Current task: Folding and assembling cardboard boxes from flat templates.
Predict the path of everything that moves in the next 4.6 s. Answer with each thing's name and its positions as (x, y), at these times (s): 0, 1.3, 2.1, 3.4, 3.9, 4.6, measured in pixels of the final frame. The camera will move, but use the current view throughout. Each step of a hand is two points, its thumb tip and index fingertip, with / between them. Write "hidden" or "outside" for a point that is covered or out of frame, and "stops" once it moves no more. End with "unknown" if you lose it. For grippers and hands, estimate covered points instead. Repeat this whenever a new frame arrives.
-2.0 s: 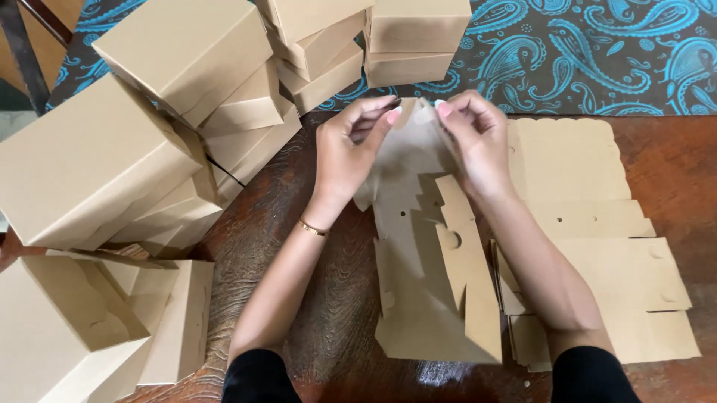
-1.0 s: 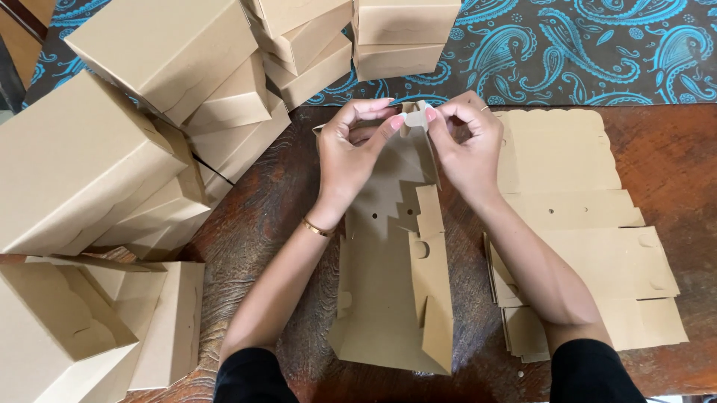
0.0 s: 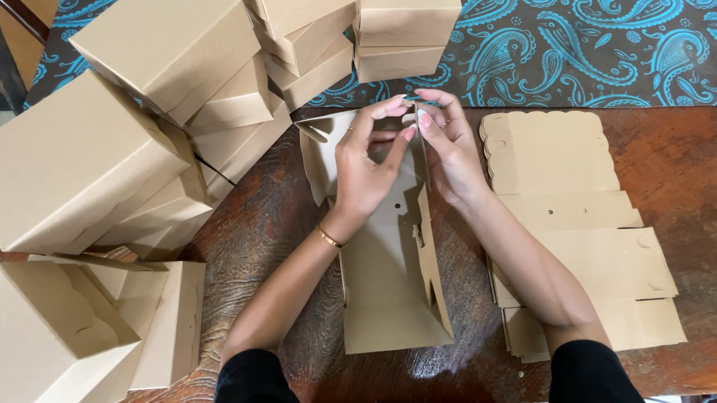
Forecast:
kraft cardboard box with scalloped lid: (387, 229) (419, 192) (432, 213) (443, 207) (444, 202) (382, 141)
left hand: (411, 127)/(398, 94) (370, 99)/(345, 112) (384, 118)/(378, 137) (438, 150)/(392, 104) (406, 129)/(396, 89) (291, 90)/(274, 47)
right hand: (422, 115)/(425, 94) (501, 74)/(482, 67) (435, 120)/(419, 130) (435, 140)/(432, 145) (425, 130)/(418, 126) (433, 124)/(456, 80)

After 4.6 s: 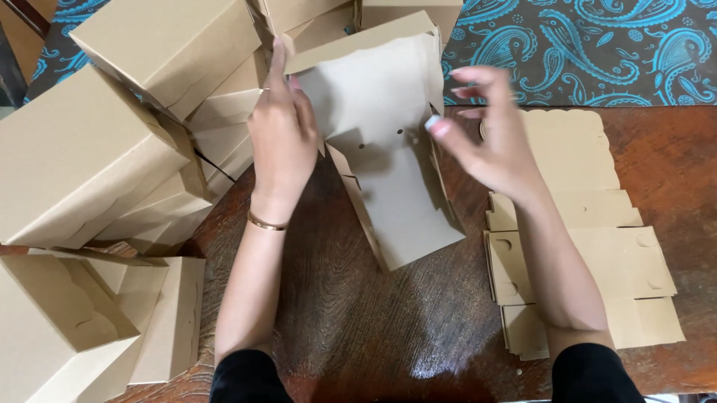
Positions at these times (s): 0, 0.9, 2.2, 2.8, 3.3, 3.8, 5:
kraft cardboard box with scalloped lid: (383, 140) (422, 178) (406, 140) (396, 130) (390, 126) (394, 125) (368, 129)
left hand: (292, 87)/(275, 44) (398, 169)/(381, 116) (406, 140)/(406, 101) (415, 144)/(413, 99) (419, 157)/(414, 101) (419, 162)/(417, 104) (404, 165)/(417, 94)
right hand: (435, 123)/(458, 78) (457, 195)/(430, 116) (454, 115)/(460, 123) (444, 128)/(453, 134) (442, 130)/(451, 140) (438, 135)/(449, 146) (433, 143)/(440, 140)

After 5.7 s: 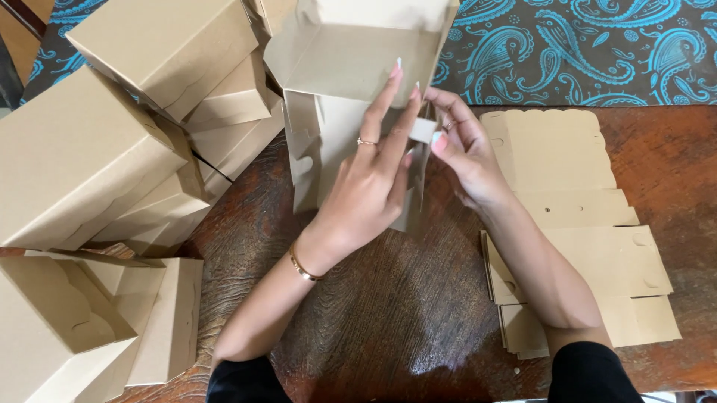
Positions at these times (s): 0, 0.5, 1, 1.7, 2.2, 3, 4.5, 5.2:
kraft cardboard box with scalloped lid: (358, 106) (370, 99) (378, 120) (406, 98) (465, 108) (427, 103) (451, 161) (424, 178)
left hand: (402, 159)/(416, 93) (408, 137)/(426, 104) (422, 153)/(449, 126) (434, 173)/(437, 165) (377, 125)/(347, 61) (405, 133)/(365, 63) (415, 147)/(401, 167) (381, 151)/(361, 170)
right hand: (437, 140)/(424, 92) (448, 141)/(442, 103) (448, 143)/(436, 121) (444, 136)/(450, 116) (539, 87)/(556, 110) (476, 107)/(458, 110) (435, 148)/(414, 152) (385, 160)/(382, 165)

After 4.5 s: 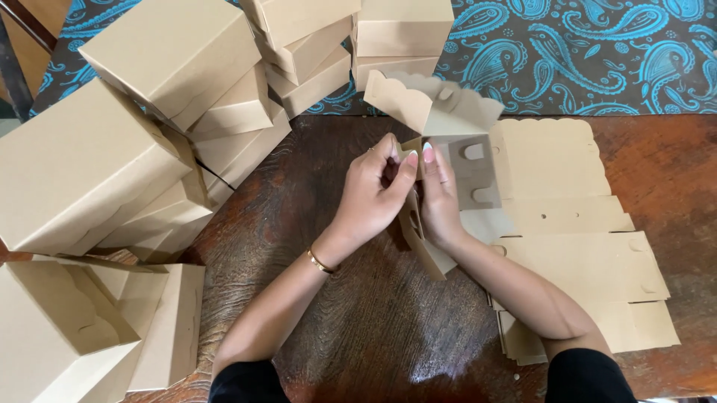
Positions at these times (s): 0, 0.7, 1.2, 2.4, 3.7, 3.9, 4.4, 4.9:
kraft cardboard box with scalloped lid: (448, 168) (422, 184) (418, 186) (377, 170) (385, 129) (386, 132) (372, 130) (360, 157)
left hand: (412, 154)/(399, 174) (380, 158)/(361, 177) (370, 165)/(354, 182) (447, 227)/(421, 234) (419, 159)/(425, 180) (420, 159)/(424, 185) (428, 171)/(429, 171) (437, 176)/(436, 159)
right hand: (432, 155)/(412, 160) (384, 168)/(381, 173) (384, 170)/(381, 173) (442, 177)/(442, 188) (435, 162)/(439, 173) (433, 162)/(438, 175) (442, 148)/(448, 165) (425, 164)/(419, 126)

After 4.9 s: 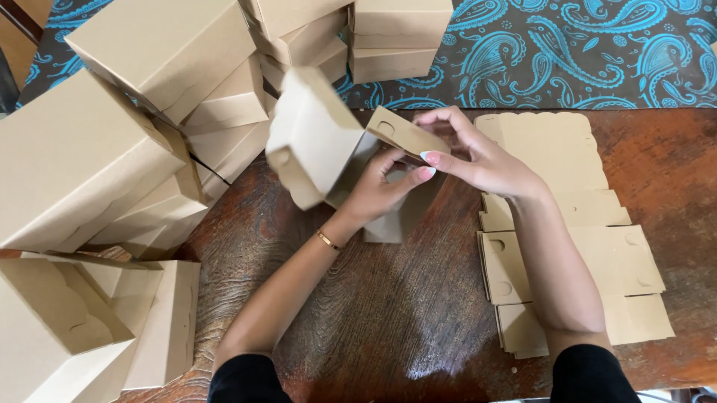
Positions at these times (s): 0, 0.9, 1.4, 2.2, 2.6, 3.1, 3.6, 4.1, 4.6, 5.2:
kraft cardboard box with scalloped lid: (358, 151) (448, 85) (437, 72) (421, 55) (417, 53) (413, 43) (475, 66) (454, 154) (437, 149) (419, 127)
left hand: (436, 170)/(435, 154) (399, 129)/(392, 145) (413, 151)/(402, 120) (378, 110)/(372, 87) (355, 113)/(356, 86) (343, 102)/(350, 77) (388, 121)/(356, 98) (399, 150)/(382, 167) (383, 148)/(372, 173) (387, 142)/(392, 161)
right hand: (425, 158)/(418, 120) (538, 103)/(537, 69) (541, 80)/(545, 47) (421, 167)/(426, 173) (422, 172)/(428, 181) (423, 174)/(430, 178) (408, 155)/(423, 151) (400, 160)/(396, 170) (398, 167)/(404, 182) (412, 143)/(415, 167)

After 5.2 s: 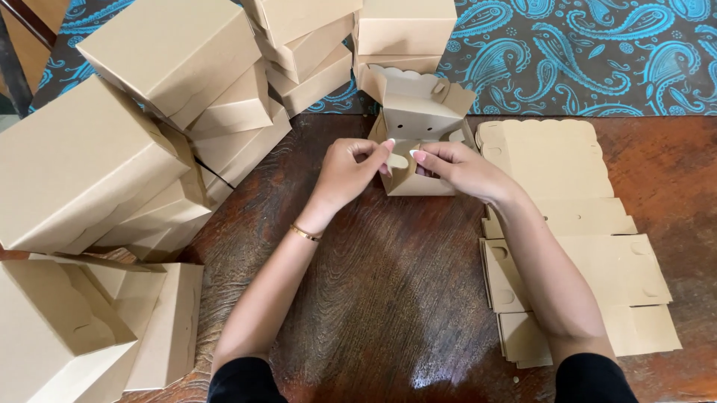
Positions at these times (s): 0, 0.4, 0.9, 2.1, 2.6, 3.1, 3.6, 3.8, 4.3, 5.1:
kraft cardboard box with scalloped lid: (421, 134) (421, 136) (418, 137) (417, 162) (409, 146) (406, 139) (404, 153) (405, 156) (403, 158) (399, 129)
left hand: (389, 149)/(394, 167) (404, 144)/(402, 167) (411, 153)/(398, 166) (358, 118)/(359, 125) (356, 122)/(349, 115) (351, 142)/(351, 114) (351, 154)/(353, 123) (347, 154)/(359, 120) (363, 202)/(359, 111) (344, 119)/(344, 93)
right hand: (414, 149)/(417, 173) (414, 148)/(421, 171) (418, 157)/(407, 168) (471, 104)/(460, 142) (463, 109)/(454, 128) (454, 134)/(446, 126) (451, 141)/(442, 122) (451, 150)/(435, 111) (460, 186)/(441, 113) (441, 120)/(436, 102)

